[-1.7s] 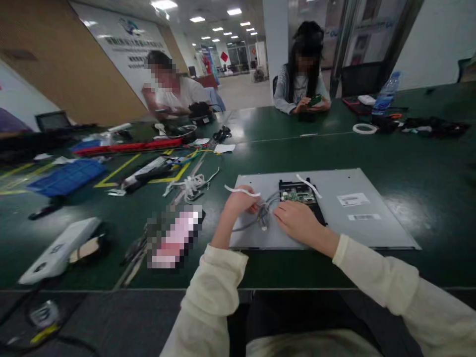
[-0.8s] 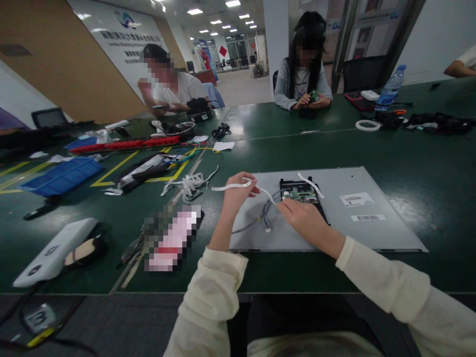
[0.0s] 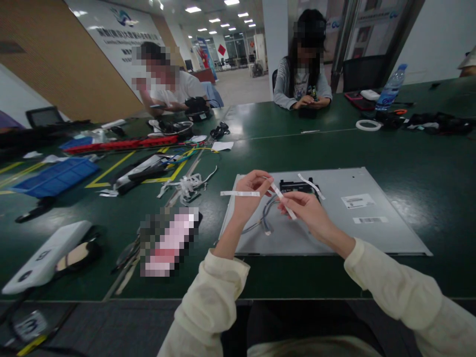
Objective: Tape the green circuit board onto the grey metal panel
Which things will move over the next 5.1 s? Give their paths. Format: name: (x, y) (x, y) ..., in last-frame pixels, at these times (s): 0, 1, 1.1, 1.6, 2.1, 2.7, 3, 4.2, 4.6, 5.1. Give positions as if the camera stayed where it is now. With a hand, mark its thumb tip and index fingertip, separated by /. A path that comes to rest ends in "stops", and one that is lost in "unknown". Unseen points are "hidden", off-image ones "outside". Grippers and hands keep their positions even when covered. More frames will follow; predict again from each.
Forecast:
white tape strip: (239, 193) (241, 191) (239, 191) (243, 192) (245, 192) (247, 196) (248, 199) (259, 202) (299, 199) (329, 210)
white tape strip: (283, 199) (277, 191) (276, 192) (275, 195) (270, 201) (266, 209) (266, 212) (271, 216) (269, 216) (268, 212)
left hand: (274, 179)/(271, 180) (278, 182)/(275, 185) (274, 181)/(271, 184) (271, 185)/(268, 188) (266, 192)/(264, 196) (261, 200)/(257, 205) (261, 200)/(256, 202) (273, 185)/(269, 190) (270, 186)/(266, 190) (326, 233)/(326, 214)
right hand: (281, 201)/(277, 201) (283, 201)/(278, 197) (283, 202)/(279, 190) (282, 211)/(274, 201) (278, 216)/(271, 214) (274, 225)/(269, 223) (270, 231)/(270, 229) (278, 206)/(275, 203) (318, 196)/(316, 199) (337, 207)/(337, 213)

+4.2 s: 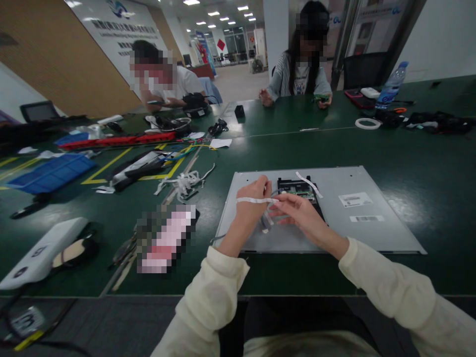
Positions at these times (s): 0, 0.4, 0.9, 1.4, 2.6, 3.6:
grey metal panel: (316, 206) (316, 206) (316, 206) (316, 206) (316, 206) (347, 193)
white tape strip: (257, 200) (296, 197) (327, 210) (322, 212) (323, 217) (330, 199)
left hand: (271, 184)/(266, 189) (268, 185)/(264, 188) (322, 232)/(322, 213) (330, 239)/(324, 216) (326, 245)/(316, 211) (317, 246)/(313, 217)
right hand: (275, 205)/(272, 202) (315, 195)/(313, 198) (333, 206)/(333, 213) (333, 211)/(335, 214) (327, 230)/(317, 206) (331, 224)/(331, 198)

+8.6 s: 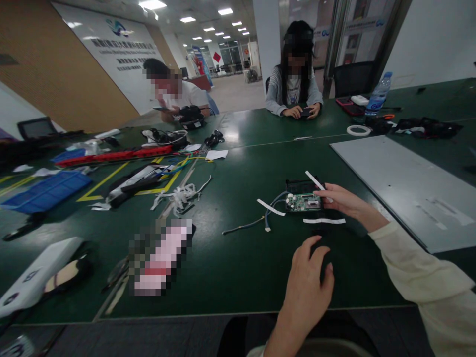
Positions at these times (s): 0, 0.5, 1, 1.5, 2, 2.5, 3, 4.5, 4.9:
right hand: (313, 195)/(314, 192) (326, 186)/(321, 187) (359, 178)/(367, 171) (365, 177)/(375, 175) (364, 177)/(375, 176) (363, 178)/(376, 176) (364, 178)/(375, 176) (301, 220)/(289, 205) (299, 210)/(289, 197)

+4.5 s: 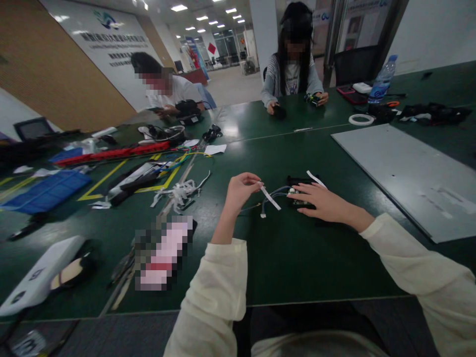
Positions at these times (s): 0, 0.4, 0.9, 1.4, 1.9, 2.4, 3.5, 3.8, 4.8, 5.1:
white tape strip: (270, 197) (273, 196) (286, 202) (284, 192) (284, 187) (287, 194) (284, 186) (285, 197) (272, 203) (262, 191)
left hand: (264, 184)/(260, 181) (264, 179)/(261, 174) (283, 186)/(280, 180) (279, 183)/(274, 176) (284, 193)/(288, 178) (288, 188)/(291, 191) (289, 189)/(288, 185) (281, 189)/(282, 192) (271, 198)/(269, 196) (271, 189)/(268, 176)
right hand: (303, 212)/(290, 198) (300, 202)/(290, 190) (286, 211)/(282, 206) (289, 205)/(286, 203) (296, 204)/(290, 201) (293, 206)/(287, 203) (293, 200)/(289, 199) (290, 206)/(284, 197) (341, 168)/(335, 164) (362, 165)/(370, 151)

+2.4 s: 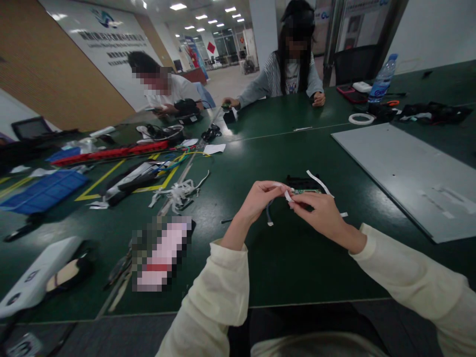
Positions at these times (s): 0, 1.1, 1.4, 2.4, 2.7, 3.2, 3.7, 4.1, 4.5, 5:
grey metal panel: (413, 172) (413, 172) (413, 172) (413, 172) (413, 172) (417, 172) (413, 173) (400, 173) (384, 173) (351, 180)
green circuit board in black frame with cables: (304, 190) (304, 190) (304, 190) (304, 190) (304, 190) (304, 190) (311, 198) (311, 198) (303, 188) (285, 175)
white tape strip: (343, 214) (343, 214) (343, 214) (343, 214) (343, 214) (343, 214) (330, 214) (329, 214) (324, 203) (311, 191)
white tape strip: (286, 194) (284, 186) (285, 197) (272, 203) (261, 191) (261, 191) (261, 191) (261, 191) (250, 193) hidden
left hand: (288, 188)/(291, 191) (289, 188)/(288, 185) (281, 189)/(282, 192) (270, 198)/(268, 196) (270, 189)/(268, 175) (288, 197)/(289, 179) (311, 212)/(304, 178) (307, 210)/(303, 181) (298, 202)/(292, 171) (285, 193)/(276, 160)
right hand: (293, 206)/(287, 203) (293, 200)/(289, 199) (290, 207)/(284, 197) (341, 167)/(335, 163) (362, 165)/(370, 150) (369, 168)/(378, 165) (358, 170)/(367, 165) (347, 174)/(354, 166) (340, 179)/(345, 168) (319, 198)/(317, 182)

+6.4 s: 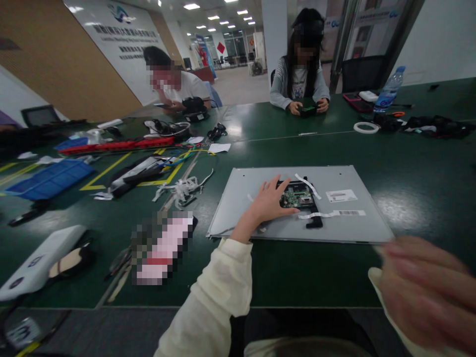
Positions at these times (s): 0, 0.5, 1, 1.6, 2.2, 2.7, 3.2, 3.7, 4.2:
white tape strip: (250, 197) (250, 197) (250, 197) (250, 197) (250, 197) (260, 206) (254, 207) stops
left hand: (297, 212)/(291, 180) (276, 180)/(275, 170) (291, 212)/(288, 180) (287, 214)/(282, 177) (284, 213)/(282, 179) (256, 185)/(255, 191) (253, 190)/(246, 198) (252, 194)/(245, 202) (251, 189)/(246, 198)

